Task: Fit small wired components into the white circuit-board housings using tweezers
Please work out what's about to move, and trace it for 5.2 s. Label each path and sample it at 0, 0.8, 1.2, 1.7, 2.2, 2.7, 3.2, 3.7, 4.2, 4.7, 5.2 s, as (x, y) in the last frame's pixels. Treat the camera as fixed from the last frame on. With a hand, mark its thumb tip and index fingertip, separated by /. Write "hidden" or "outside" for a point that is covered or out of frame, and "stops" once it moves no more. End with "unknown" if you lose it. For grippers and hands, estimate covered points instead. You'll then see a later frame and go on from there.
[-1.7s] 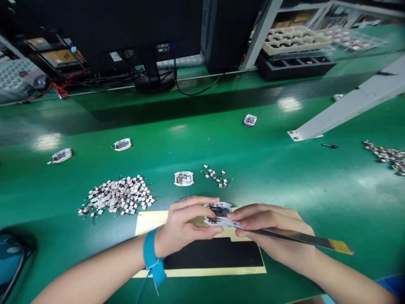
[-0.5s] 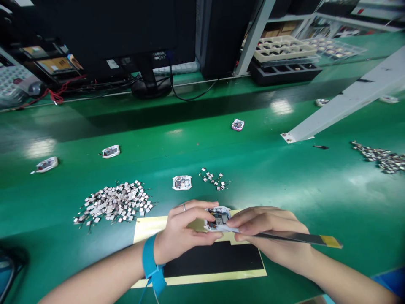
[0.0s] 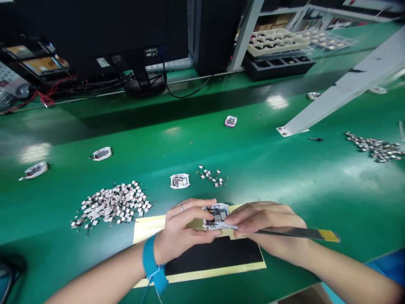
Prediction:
metal tweezers with yellow end: (280, 231) (283, 237) (298, 216) (296, 232) (290, 221) (265, 200) (262, 221) (270, 222) (269, 230) (265, 224) (255, 210)
white circuit-board housing: (216, 216) (218, 216) hidden (157, 146) (135, 148) stops
white circuit-board housing: (180, 181) (180, 181) (180, 181) (180, 181) (180, 180) (205, 195) (211, 203) (212, 205) (213, 205) (211, 204) (211, 201)
left hand: (219, 235)/(211, 221) (218, 234)/(213, 223) (187, 194)/(184, 194) (161, 148)/(152, 128) (183, 190)/(185, 166) (207, 206)/(205, 175) (215, 214)/(211, 190) (215, 217)/(216, 202) (215, 218)/(209, 217) (214, 217)/(206, 217) (212, 216)/(206, 219)
right hand: (238, 233)/(239, 235) (236, 236)/(237, 237) (250, 217)/(262, 217) (250, 226)/(260, 229) (248, 216)/(252, 215) (232, 206)/(235, 200) (230, 219)/(229, 217) (230, 218)/(234, 216) (229, 225)/(232, 223) (227, 222)/(229, 219) (226, 219)/(230, 212)

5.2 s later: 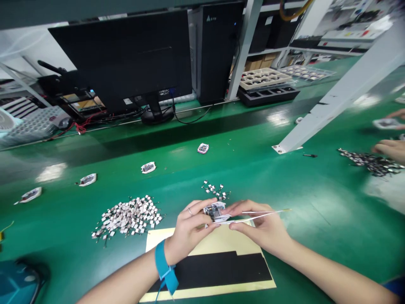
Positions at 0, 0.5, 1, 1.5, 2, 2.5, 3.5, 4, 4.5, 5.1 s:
metal tweezers with yellow end: (253, 217) (259, 220) (261, 227) (262, 230) (258, 227) (258, 225) hidden hidden (236, 242) (259, 207)
white circuit-board housing: (216, 212) (220, 217) (222, 216) (222, 217) (220, 217) (219, 216) (174, 152) (159, 162) (149, 164) (149, 164)
white circuit-board housing with pink rim: (202, 149) (202, 149) (202, 149) (202, 149) (202, 149) (202, 149) (202, 149) (202, 149) (185, 151) (217, 215)
left hand: (217, 225)/(212, 228) (221, 228)/(216, 227) (222, 233)/(213, 226) (223, 234)/(213, 227) (222, 233)/(213, 225) (219, 234)/(212, 211) (170, 159)/(165, 155) (180, 162)/(176, 151) (186, 157)/(184, 149) (222, 224)/(221, 202)
right hand: (229, 226)/(232, 219) (231, 227)/(234, 221) (233, 237)/(235, 232) (234, 234)/(233, 234) (232, 236)/(233, 231) (232, 234)/(234, 229) unknown

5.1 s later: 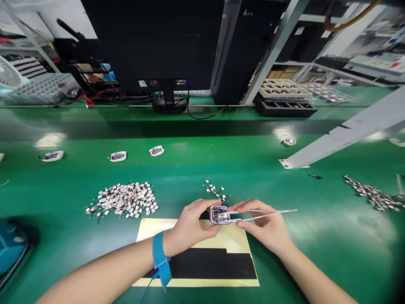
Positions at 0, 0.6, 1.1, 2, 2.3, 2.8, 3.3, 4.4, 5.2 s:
metal tweezers with yellow end: (261, 215) (259, 222) (265, 227) (264, 228) (269, 233) (273, 241) (272, 242) (273, 243) (278, 224)
white circuit-board housing with pink rim: (220, 215) (219, 215) (221, 210) (219, 212) (219, 215) (219, 219) (219, 219) (219, 220) (195, 187)
left hand: (217, 224)/(221, 202) (221, 228)/(225, 211) (219, 223)/(213, 223) (218, 226)/(215, 228) (222, 230)/(219, 227) (224, 234)/(217, 227) (224, 235)/(218, 226) (224, 239)/(218, 226) (210, 190)/(204, 189)
right hand: (235, 221)/(237, 212) (233, 226)/(234, 223) (232, 227)/(237, 220) (232, 227)/(235, 224) (235, 232)/(239, 228) (239, 239)/(240, 237) (239, 240)/(240, 238) (237, 241)/(240, 239) (257, 223)/(264, 221)

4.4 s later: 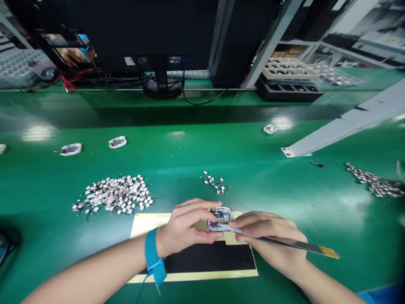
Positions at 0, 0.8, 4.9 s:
metal tweezers with yellow end: (280, 241) (283, 219) (235, 199)
white circuit-board housing with pink rim: (220, 219) (205, 173) hidden
left hand: (224, 236)/(217, 222) (209, 184)/(202, 184) unknown
right hand: (238, 238)/(242, 238) (259, 217)/(268, 216) (215, 213)/(222, 214)

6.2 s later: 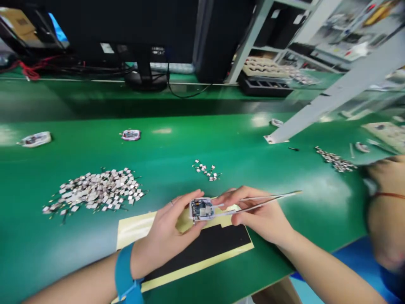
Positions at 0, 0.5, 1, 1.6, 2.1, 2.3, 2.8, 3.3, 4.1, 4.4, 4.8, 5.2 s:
metal tweezers with yellow end: (254, 203) (257, 220) (260, 217) (262, 220) (265, 233) (266, 234) (266, 235) (260, 229) (258, 232) (265, 194) (246, 188) (233, 192)
white circuit-board housing: (202, 209) (203, 210) (201, 205) (201, 209) (202, 216) (202, 216) (201, 215) (201, 216) (202, 214) (179, 183) (165, 126) (161, 130)
left hand: (201, 218)/(201, 192) (206, 223)/(204, 200) (205, 221)/(201, 207) (203, 227)/(204, 226) (207, 236)/(201, 222) (208, 235)/(203, 222) (208, 236)/(203, 223) (207, 235)/(205, 217) (202, 229)/(201, 219) (175, 204)/(174, 198) (172, 131)/(162, 132) (167, 132)/(156, 134)
right hand: (234, 219)/(230, 206) (220, 224)/(218, 214) (220, 224)/(220, 214) (222, 229)/(224, 220) (224, 236)/(227, 231) (225, 235)/(227, 233) (226, 234)/(225, 233) (225, 237)/(225, 231) (220, 239)/(224, 235) (239, 208)/(249, 194) (236, 197)/(233, 189) (228, 198)/(221, 191)

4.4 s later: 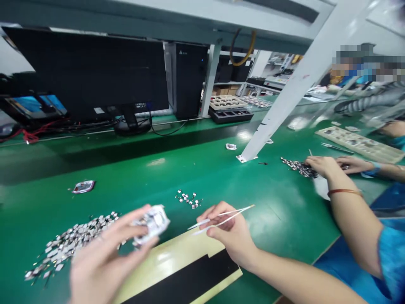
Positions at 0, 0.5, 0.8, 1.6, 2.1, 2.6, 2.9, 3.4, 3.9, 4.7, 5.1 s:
metal tweezers with yellow end: (221, 219) (212, 215) (203, 220) (227, 143) (222, 162) (213, 202) (205, 218) (217, 242) (218, 256) (215, 234) (214, 234)
white circuit-board housing: (151, 224) (146, 170) (145, 171) (133, 178) stops
white circuit-board housing: (231, 147) (231, 147) (231, 147) (224, 149) (185, 226) (181, 232) (179, 232) (178, 234) stops
left hand: (152, 243)/(149, 237) (152, 174)/(145, 174) (150, 172)/(142, 175) unknown
right hand: (203, 236)/(210, 221) (201, 226)/(203, 218) (195, 228)/(196, 222) (222, 147)/(224, 146) (191, 234)/(193, 221) (199, 209)/(205, 220) (196, 224)/(190, 227) (196, 244)/(186, 245) (194, 254)/(180, 252) (190, 248)/(189, 243) (193, 252)/(190, 240)

